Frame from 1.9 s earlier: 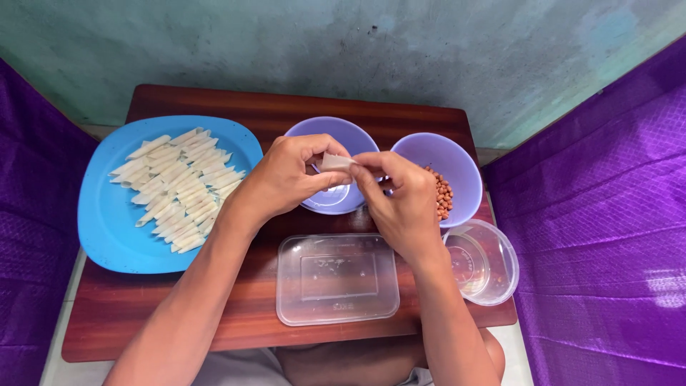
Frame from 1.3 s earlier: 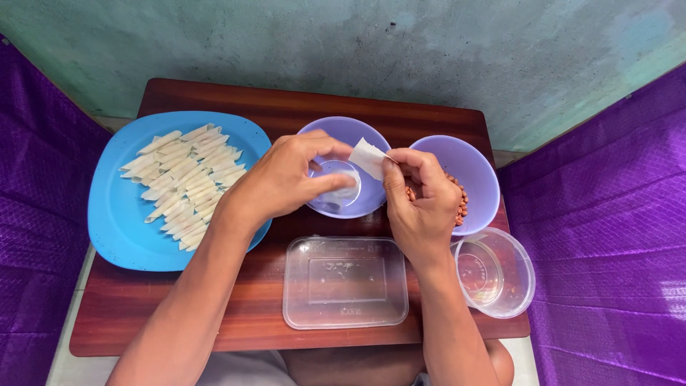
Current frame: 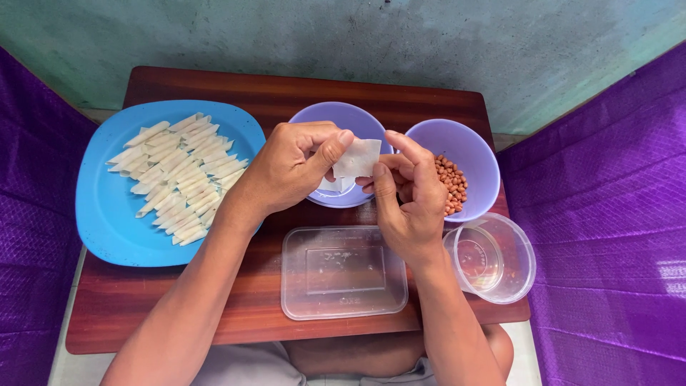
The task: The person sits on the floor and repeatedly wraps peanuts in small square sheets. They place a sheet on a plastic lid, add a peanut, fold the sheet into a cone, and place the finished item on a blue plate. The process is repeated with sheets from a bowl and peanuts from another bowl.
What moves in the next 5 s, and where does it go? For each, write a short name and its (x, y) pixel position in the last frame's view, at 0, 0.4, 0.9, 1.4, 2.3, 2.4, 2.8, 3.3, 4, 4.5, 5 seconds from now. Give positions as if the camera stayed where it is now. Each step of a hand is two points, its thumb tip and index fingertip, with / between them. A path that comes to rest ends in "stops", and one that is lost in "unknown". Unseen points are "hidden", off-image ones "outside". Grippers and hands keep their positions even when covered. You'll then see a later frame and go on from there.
small white square wrapper sheet: (357, 158) (362, 165) (362, 169) (364, 172) (366, 173) (363, 165) (362, 158) (362, 156) (359, 168) stops
left hand: (348, 137)/(357, 157) (362, 162)/(368, 156) (365, 170)/(375, 144) (361, 169)/(369, 147) (365, 164)/(370, 156) (368, 172)/(372, 154) (365, 169)/(368, 148) (363, 169)/(369, 142) (358, 166)/(363, 154) (362, 163)/(362, 158) (362, 158)/(362, 153)
right hand: (381, 167)/(391, 134) (380, 168)/(393, 134) (382, 167)/(399, 132) (384, 168)/(402, 134) (382, 169)/(400, 135) (380, 168)/(398, 135) (378, 166)/(396, 132) (378, 166)/(399, 132) (385, 169)/(404, 131) (366, 176)/(394, 134) (369, 172)/(393, 134)

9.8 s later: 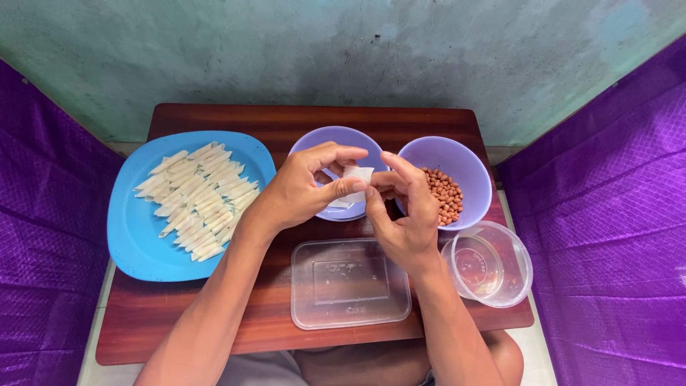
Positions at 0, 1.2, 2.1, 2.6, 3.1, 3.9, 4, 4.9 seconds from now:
small white square wrapper sheet: (357, 178) (357, 179) (343, 183) (342, 186) (343, 188) (347, 189) (350, 181) (355, 184)
left hand: (364, 184)/(367, 154) (358, 169)/(361, 166) (356, 191)/(356, 190) (358, 195)/(355, 197) (359, 196)/(357, 198) (353, 173)/(354, 188) (352, 173)/(355, 186) (354, 177)/(354, 182)

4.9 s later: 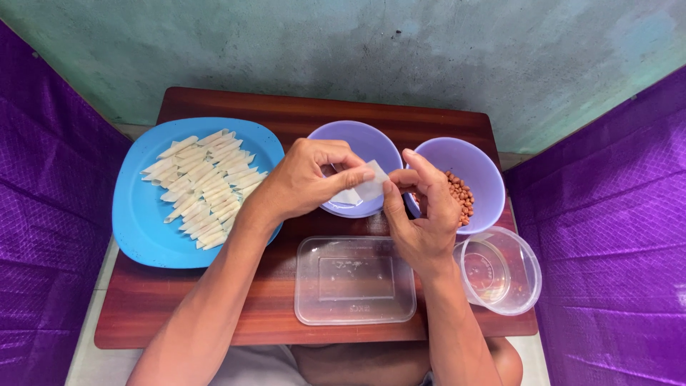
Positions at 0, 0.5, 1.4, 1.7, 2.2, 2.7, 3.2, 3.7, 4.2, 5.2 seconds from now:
small white square wrapper sheet: (371, 181) (387, 193) (368, 279) (366, 277) (390, 299) (378, 298) (356, 275) (363, 274) (368, 276) (371, 281)
left hand: (371, 174)/(370, 179) (358, 155)/(352, 171) (363, 266)/(363, 254) (365, 273)/(362, 264) (386, 309)/(406, 290) (381, 303)/(373, 309) (351, 284)/(347, 247) (355, 284)/(357, 269) (354, 285)/(354, 277) (409, 214)/(415, 199)
right hand: (389, 183)/(409, 150) (409, 199)/(426, 166) (386, 289)/(399, 264) (400, 290)/(410, 267) (402, 296)/(421, 277) (407, 291)/(415, 275) (410, 289)/(415, 273) (402, 290)/(405, 273) (396, 287)/(395, 276) (425, 208)/(416, 181)

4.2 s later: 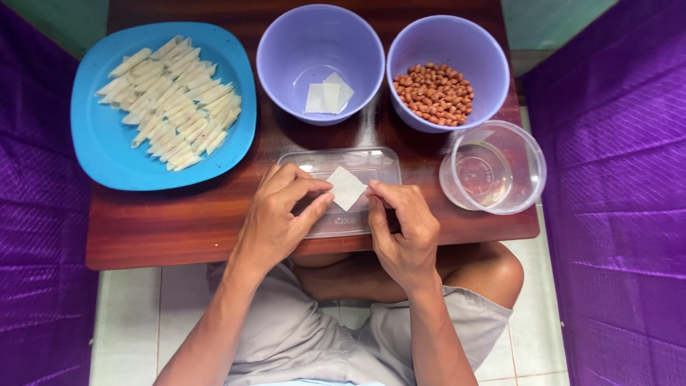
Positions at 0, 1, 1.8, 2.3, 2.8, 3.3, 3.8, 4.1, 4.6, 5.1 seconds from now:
left hand: (331, 197)/(331, 190) (388, 116)/(394, 98) (388, 110)/(394, 99) stops
right hand: (372, 195)/(370, 181) (415, 114)/(404, 85) (469, 45)/(454, 63) (432, 80)/(426, 72) (448, 65)/(446, 68) (444, 62)/(452, 72) (460, 61)/(454, 77) (460, 68)/(455, 75) (441, 96)/(443, 92) (451, 81)/(449, 83)

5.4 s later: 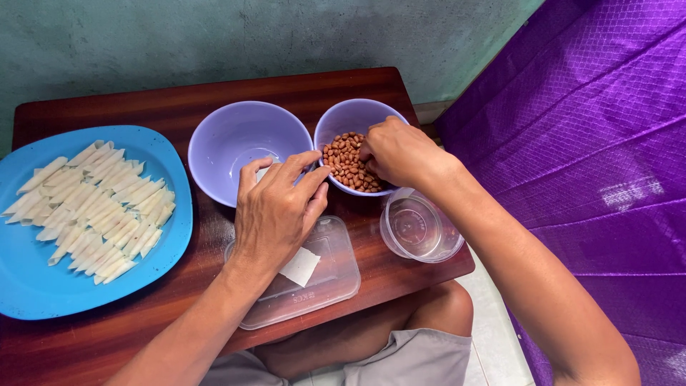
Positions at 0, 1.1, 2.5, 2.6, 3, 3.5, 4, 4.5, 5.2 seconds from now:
single reddish-brown peanut: hidden hidden (366, 139) (364, 141) (365, 154) (333, 216) (300, 279) (297, 276) (303, 274)
left hand: (323, 184)/(326, 174) (323, 184)/(327, 174) (323, 184)/(327, 173) (323, 184)/(327, 174) (326, 182)/(327, 173) (304, 185)/(309, 181) (295, 285)/(296, 282) stops
right hand: (366, 165)/(371, 156) (367, 121)/(371, 133) (367, 136)/(366, 133) (368, 142)/(362, 138) (365, 160)/(364, 151) (344, 233)/(328, 221) (310, 278)/(304, 277) (307, 276)/(299, 275) (306, 274)/(304, 274)

